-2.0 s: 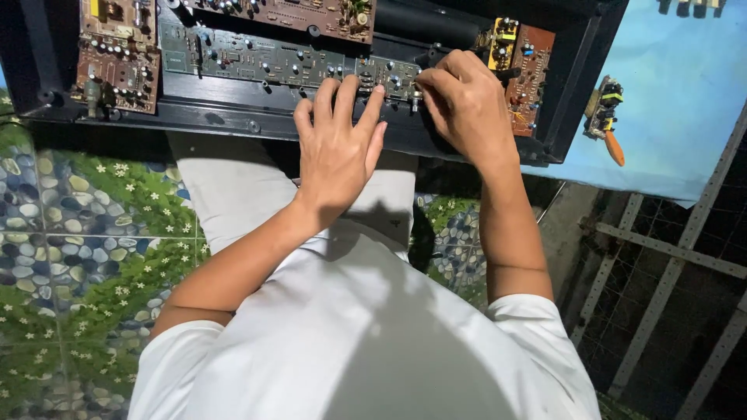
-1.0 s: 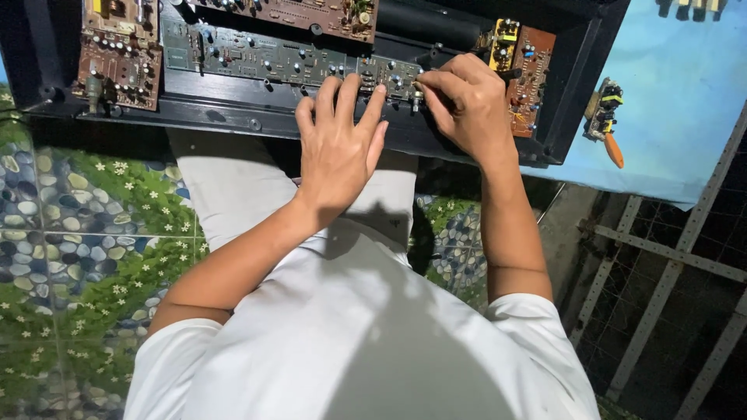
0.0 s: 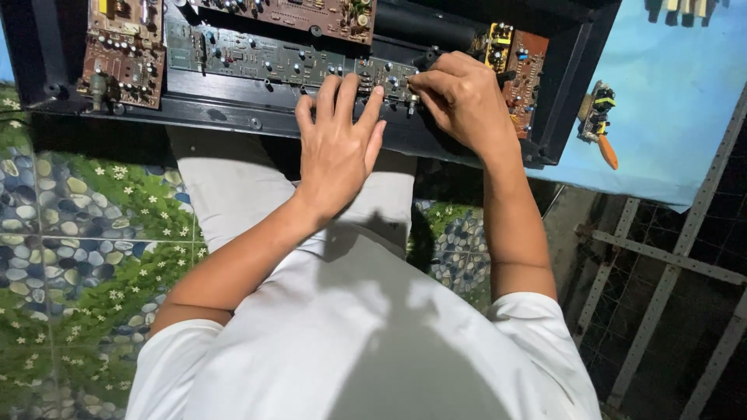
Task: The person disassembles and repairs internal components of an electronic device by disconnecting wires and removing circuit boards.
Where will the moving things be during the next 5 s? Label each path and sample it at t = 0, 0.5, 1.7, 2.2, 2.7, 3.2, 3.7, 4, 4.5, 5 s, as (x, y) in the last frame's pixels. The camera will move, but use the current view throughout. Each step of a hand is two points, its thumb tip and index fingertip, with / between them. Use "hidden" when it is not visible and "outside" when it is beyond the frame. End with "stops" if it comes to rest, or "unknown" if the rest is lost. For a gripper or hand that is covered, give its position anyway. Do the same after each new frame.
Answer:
long yellow jumper wire: hidden hidden (447, 98) (406, 89) (366, 80) (325, 71) hidden hidden hidden (314, 72)
left hand: (381, 124)/(376, 88) (381, 123)/(376, 89) (376, 133)/(378, 107) (377, 128)/(375, 103) (338, 129)/(340, 114) (306, 126)/(308, 114) (293, 113)/(293, 97) (289, 99)/(282, 73) (299, 86)/(286, 58) (310, 77)/(306, 62)
right hand: (420, 88)/(416, 79) (419, 87)/(417, 80) (483, 111)/(484, 89) (383, 104)/(376, 96) (342, 71)/(347, 55) (334, 75)/(330, 64) (329, 66)/(323, 59) (330, 68)/(310, 53) (326, 71)/(324, 64) (325, 72)/(328, 67)

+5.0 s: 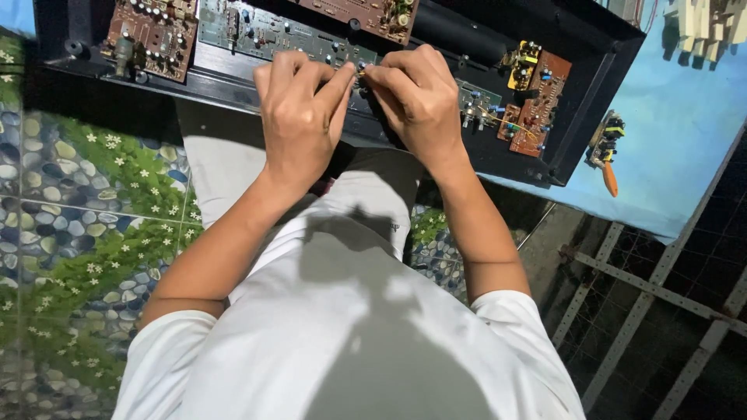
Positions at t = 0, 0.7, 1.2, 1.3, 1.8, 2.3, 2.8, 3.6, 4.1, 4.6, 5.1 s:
left hand: (355, 78)/(355, 63) (347, 85)/(355, 68) (315, 70)/(319, 50) (320, 67)/(320, 46) stops
right hand: (370, 75)/(375, 71) (367, 80)/(372, 74) (370, 70)/(372, 62) (369, 70)/(371, 62) (367, 64)/(372, 56) (368, 60)/(371, 54) (363, 62)/(365, 54) (365, 59)/(368, 53) (363, 58)/(366, 53) (359, 58)/(363, 50) (354, 54)/(356, 48)

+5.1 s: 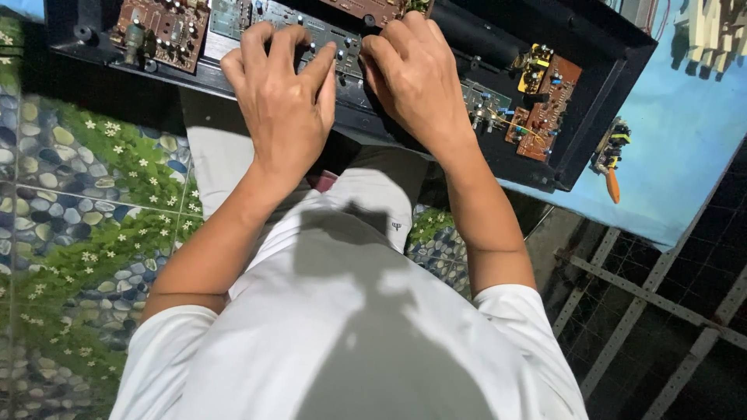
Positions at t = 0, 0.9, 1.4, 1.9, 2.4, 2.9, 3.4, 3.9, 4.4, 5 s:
left hand: (330, 64)/(332, 42) (336, 64)/(340, 43) (343, 77)/(355, 36) (281, 127)/(299, 121) (287, 135)/(281, 144) (279, 132)/(263, 154) (280, 128)/(263, 156) (289, 126)/(274, 136) (291, 108)/(277, 118) (289, 108)/(281, 108)
right hand: (364, 49)/(367, 43) (365, 54)/(368, 42) (408, 72)/(414, 55) (535, 160)/(547, 151) (473, 154)/(496, 135) (472, 153)/(495, 130) (490, 153)/(506, 134) (580, 40)/outside outside outside

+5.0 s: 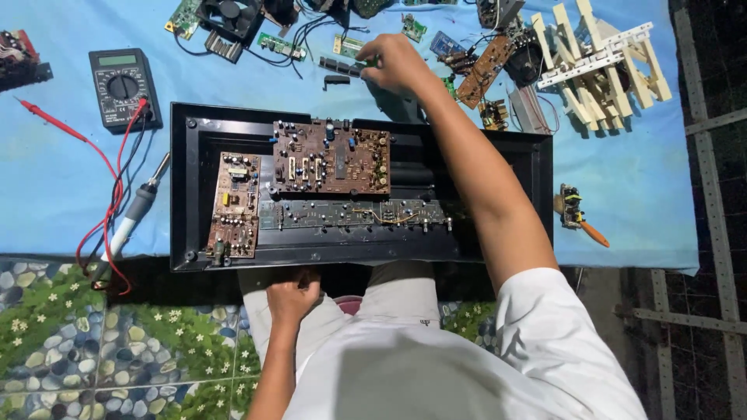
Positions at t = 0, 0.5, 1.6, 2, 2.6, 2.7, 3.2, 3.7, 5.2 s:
tiny electronic component with wire leads: hidden hidden (468, 125) (414, 307) (426, 312) (425, 312) (471, 270) (515, 230) (494, 217)
left hand: (310, 276)/(305, 279) (308, 277)/(300, 286) (306, 295)/(303, 297) (414, 323)/(414, 312) (419, 317)/(423, 314) (421, 316)/(426, 312) (423, 311)/(426, 305) (411, 312)/(417, 308) (419, 294)/(427, 289)
right hand: (365, 74)/(357, 59) (380, 54)/(383, 54) (474, 138)/(474, 133) (415, 320)/(415, 315) (426, 317)/(426, 314) (428, 316)/(426, 313) (461, 296)/(446, 293) (515, 231)/(518, 226) (500, 221)/(500, 216)

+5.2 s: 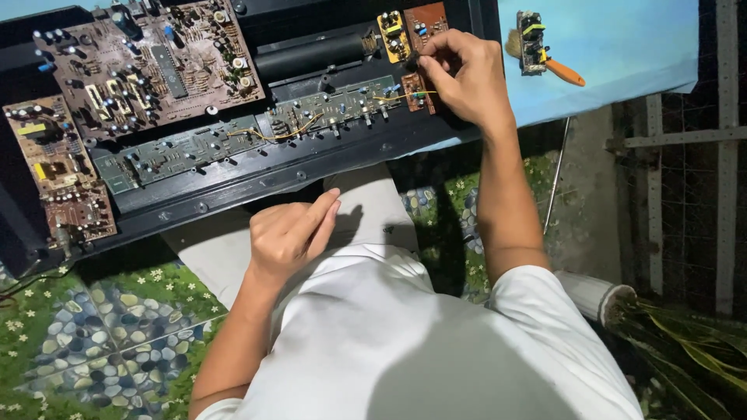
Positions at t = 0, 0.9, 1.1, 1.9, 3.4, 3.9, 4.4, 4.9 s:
tiny electronic component with wire leads: (418, 57) hidden hidden hidden (428, 54) (417, 78) (400, 56) hidden
left hand: (328, 196)/(333, 188) (390, 132)/(387, 123) (414, 138)/(408, 113) (431, 125)/(410, 104) (427, 127)/(400, 106) stops
right hand: (426, 60)/(425, 52) (423, 53)/(423, 46) (408, 55)/(406, 44) (415, 23)/(413, 13) (434, 56)/(435, 50) (426, 81)/(427, 78) (406, 57)/(408, 50) (401, 59)/(397, 53)

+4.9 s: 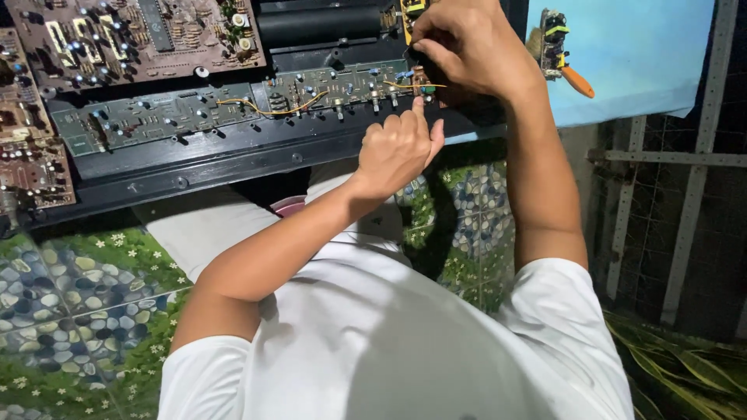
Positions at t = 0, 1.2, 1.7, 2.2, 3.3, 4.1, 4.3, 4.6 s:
right hand: (422, 43)/(420, 35) (416, 47)/(417, 43) (417, 52)/(422, 45) (416, 40)/(422, 37) (417, 33)/(427, 38) (415, 29)/(428, 36) (416, 31)/(426, 33) (421, 41)/(427, 35)

